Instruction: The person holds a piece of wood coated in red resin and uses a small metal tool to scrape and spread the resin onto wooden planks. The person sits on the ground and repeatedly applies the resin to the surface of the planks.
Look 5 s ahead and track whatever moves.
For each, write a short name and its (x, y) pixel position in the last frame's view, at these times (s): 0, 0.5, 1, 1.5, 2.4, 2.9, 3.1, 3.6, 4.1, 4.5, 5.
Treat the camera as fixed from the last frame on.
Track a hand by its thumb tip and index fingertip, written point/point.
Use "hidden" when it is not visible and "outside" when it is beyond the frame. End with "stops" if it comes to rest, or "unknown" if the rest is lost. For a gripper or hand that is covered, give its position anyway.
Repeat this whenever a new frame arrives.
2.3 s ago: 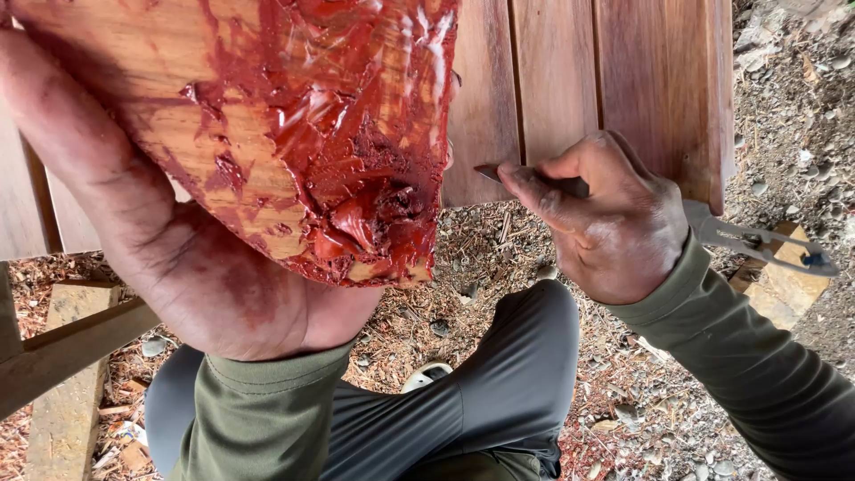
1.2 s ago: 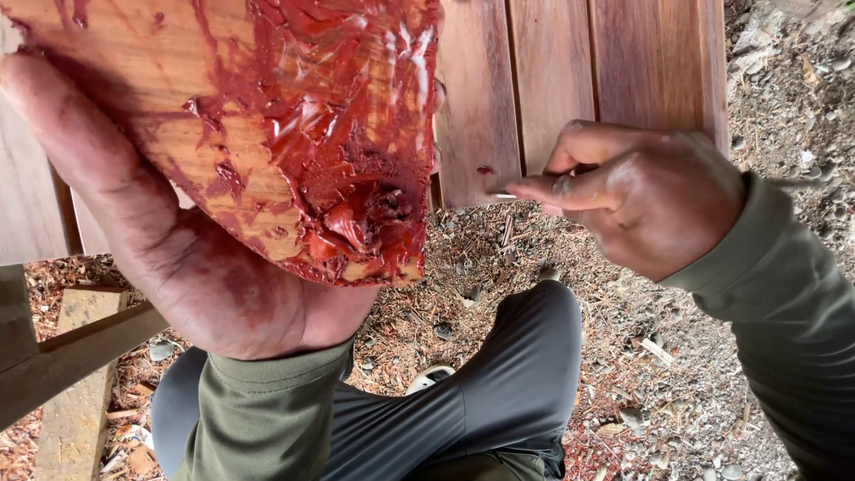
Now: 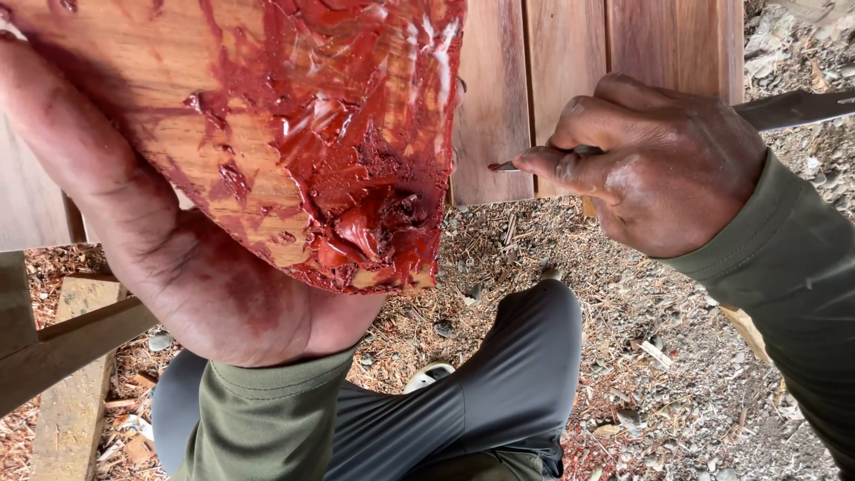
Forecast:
flat metal blade tool with slotted handle: (761, 114) (754, 103) (724, 135) (719, 228) (819, 229) (733, 294) (710, 298) (708, 282) (706, 277) (712, 274) (711, 268)
left hand: (142, 127)/outside (138, 119)/outside (139, 115)/outside (184, 99)/(21, 28) (78, 118)/(20, 2) (140, 116)/(15, 29) (149, 123)/(23, 37) (172, 122)/(24, 50) (167, 135)/(27, 51) (173, 140)/(39, 46) (156, 142)/(41, 40)
right hand: (565, 162)/(517, 158) (579, 141)/(521, 148) (538, 157)/(512, 154) (556, 196)/(511, 171) (589, 167)/(545, 145) (551, 175)/(553, 144) (541, 178)/(536, 147) (552, 180)/(524, 152) (537, 183)/(518, 158) (546, 173)/(532, 146) (537, 181)/(527, 153)

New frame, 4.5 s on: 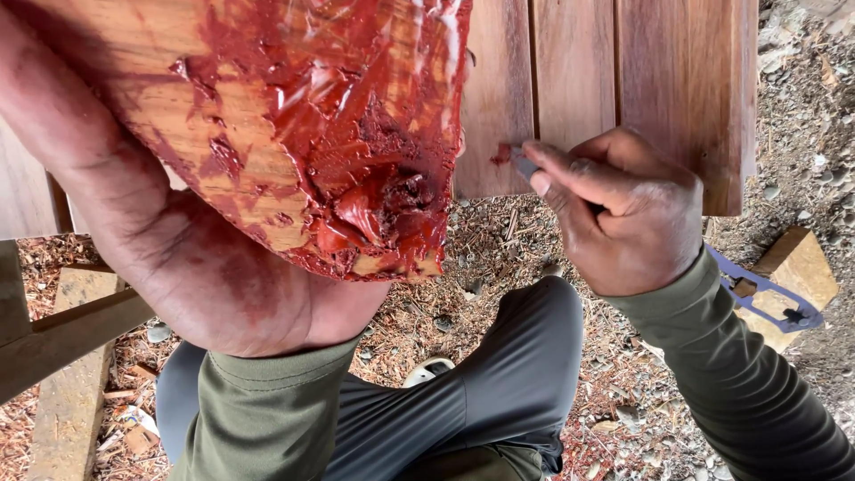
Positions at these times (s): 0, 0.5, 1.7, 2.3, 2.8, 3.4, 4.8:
wooden board coated in red resin: (291, 115) (292, 119) (273, 116) (253, 125) (251, 131) (263, 121) (246, 139)
flat metal blade tool with slotted handle: (721, 271) (720, 266) (739, 256) (784, 193) (788, 204) (780, 194) (766, 169)
left hand: (165, 134)/(26, 36) (147, 135)/(28, 30) (94, 135)/(40, 18) (55, 137)/(58, 10) (77, 153)/(109, 15) (215, 140)/outside (179, 144)/(146, 20)
right hand: (550, 168)/(536, 141) (541, 177)/(531, 148) (547, 165)/(547, 134) (543, 157)/(555, 128) (583, 150)/(585, 110) (581, 150)/(576, 119) (558, 167)/(548, 130)

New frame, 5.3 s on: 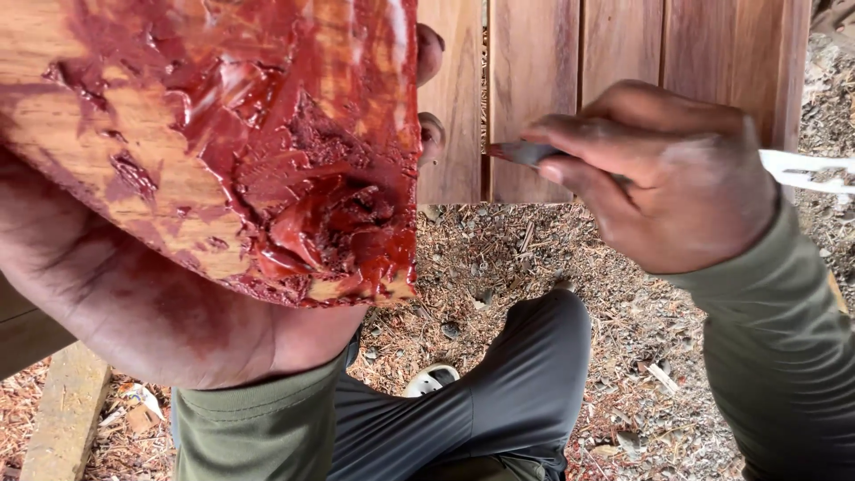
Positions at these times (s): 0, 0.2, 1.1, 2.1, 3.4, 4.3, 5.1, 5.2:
wooden board coated in red resin: (227, 131) (242, 139) (283, 150) (317, 149) (318, 139) (323, 145) (319, 138) (336, 137)
flat metal blade tool with slotted handle: (778, 166) (710, 123) (680, 133) (682, 278) (735, 270) (698, 272) (717, 270) (717, 267)
left hand: (69, 172)/(34, 28) (67, 192)/outside (83, 189)/outside (90, 173)/(10, 95) (84, 144)/(29, 52) (106, 145)/(64, 51) (131, 151)/(16, 23) (120, 166)/outside
right hand: (541, 159)/(529, 121) (498, 145)/(476, 139) (500, 151)/(479, 154) (548, 225)/(495, 194) (518, 175)/(505, 141) (506, 182)/(500, 161) (516, 163)/(511, 138) (532, 165)/(512, 144)

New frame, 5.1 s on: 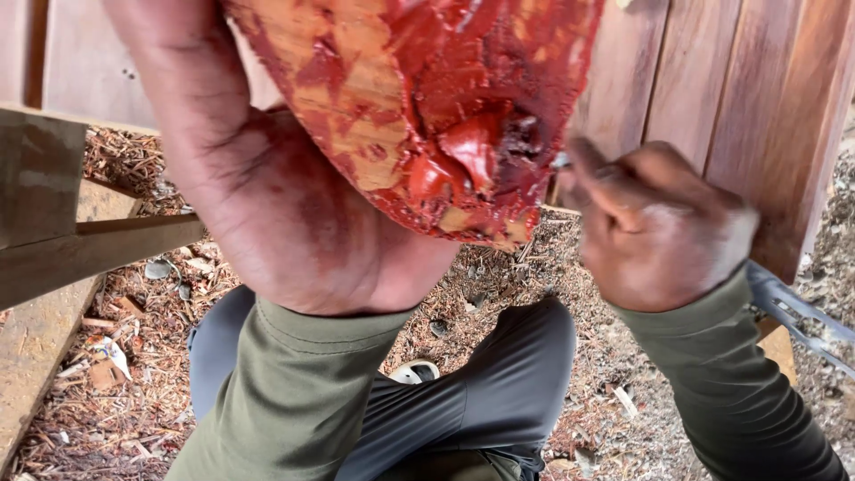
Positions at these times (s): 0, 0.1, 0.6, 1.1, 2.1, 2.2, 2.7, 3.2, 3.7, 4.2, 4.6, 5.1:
wooden board coated in red resin: (427, 96) (445, 97) (425, 106) (415, 108) (414, 109) (406, 104) (383, 103) (350, 101) (349, 101) (318, 101) (352, 68) (285, 102)
flat metal blade tool with slotted handle: (764, 287) (759, 286) (744, 257) (746, 245) (747, 251) (754, 249) (768, 249) (768, 238) (773, 236) (615, 142) (700, 76) (726, 123)
left hand: (291, 64)/outside (272, 78)/outside (333, 129)/outside (374, 170)/outside (515, 209)/outside (508, 208)/outside (418, 188)/(79, 6) (343, 170)/(68, 20) (279, 150)/(63, 27) (205, 107)/(47, 16) (256, 79)/outside (139, 121)/outside
right hand: (567, 163)/(583, 134) (582, 168)/(572, 142) (565, 160)/(569, 149) (556, 155)/(567, 159) (546, 180)/(557, 154) (551, 166)/(561, 143) (564, 185)/(574, 155) (565, 174)/(569, 147) (565, 181)/(571, 152) (610, 162)/(609, 115) (706, 83)/(694, 56) (545, 124)/(492, 100)

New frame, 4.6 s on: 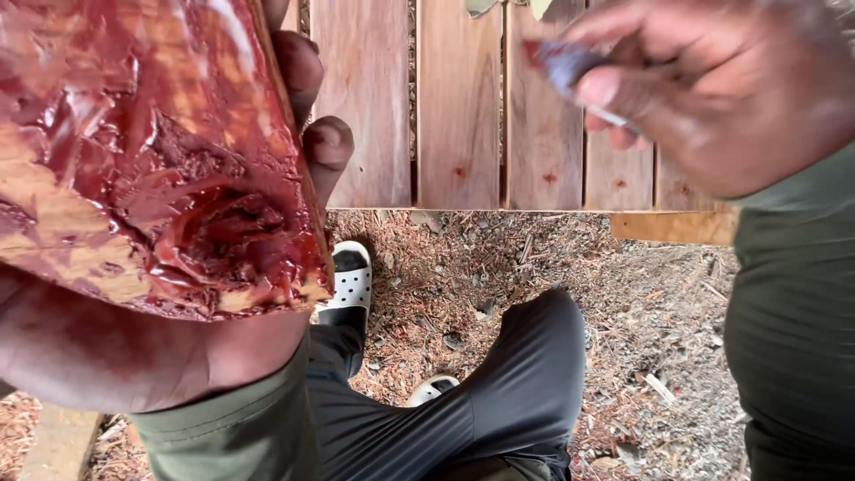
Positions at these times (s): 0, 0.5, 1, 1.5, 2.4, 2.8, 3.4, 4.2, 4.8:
wooden board coated in red resin: (154, 154) (159, 177) (188, 182) (276, 164) (285, 152) (282, 156) (306, 155) (335, 146) (324, 155)
flat metal blade tool with slotted handle: (574, 69) (609, 110) (566, 59) (550, 51) (550, 64) (605, 54) (606, 98) (647, 148) (583, 175)
left hand: outside/(149, 8) outside outside (145, 135)/(91, 118) (154, 161)/(108, 137) (150, 167)/(107, 139) (164, 172)/(124, 144) (188, 172)/(155, 141) (42, 186)/(0, 112)
right hand: (580, 76)/(565, 51) (452, 139)/(390, 128) (413, 114)/(403, 134) (400, 149)/(430, 145) (417, 184)/(443, 153) (454, 142)/(424, 142) (433, 126)/(412, 140) (475, 105)/(486, 145) (448, 170)/(419, 168)

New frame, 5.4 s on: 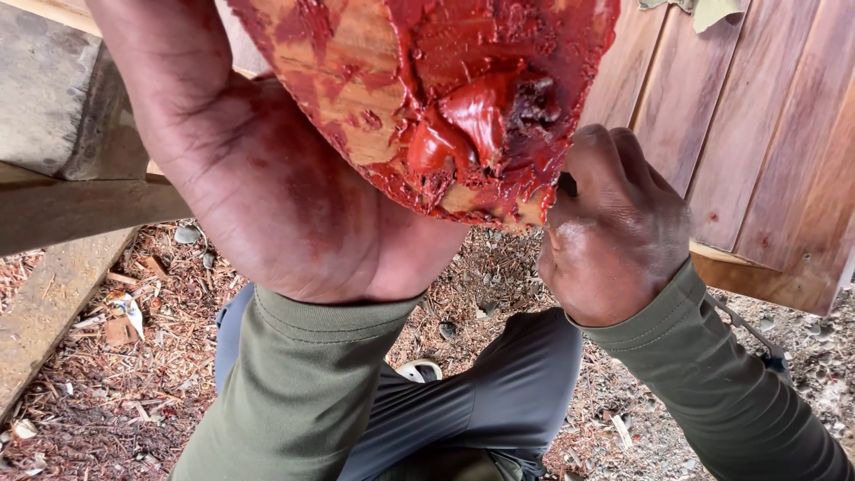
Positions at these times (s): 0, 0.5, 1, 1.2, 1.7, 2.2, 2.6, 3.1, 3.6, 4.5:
wooden board coated in red resin: (430, 87) (422, 91) (448, 96) (452, 97) (423, 85) (436, 94) (435, 101) (449, 101) (476, 102) (512, 96)
flat metal blade tool with slotted handle: (728, 313) (813, 239) (786, 125) (778, 117) (778, 122) (770, 189) (744, 194) (770, 183) (792, 200) (686, 329)
left hand: (187, 22)/outside (235, 39)/outside unknown
right hand: (571, 219)/(572, 206) (596, 177)/(553, 158) (546, 96)/(554, 99) (553, 93)/(547, 94) (546, 97)/(556, 105) (587, 108)/(579, 103) (585, 131)/(578, 146) (560, 102)/(560, 99) (628, 146)/(582, 134) (557, 219)/(552, 209)

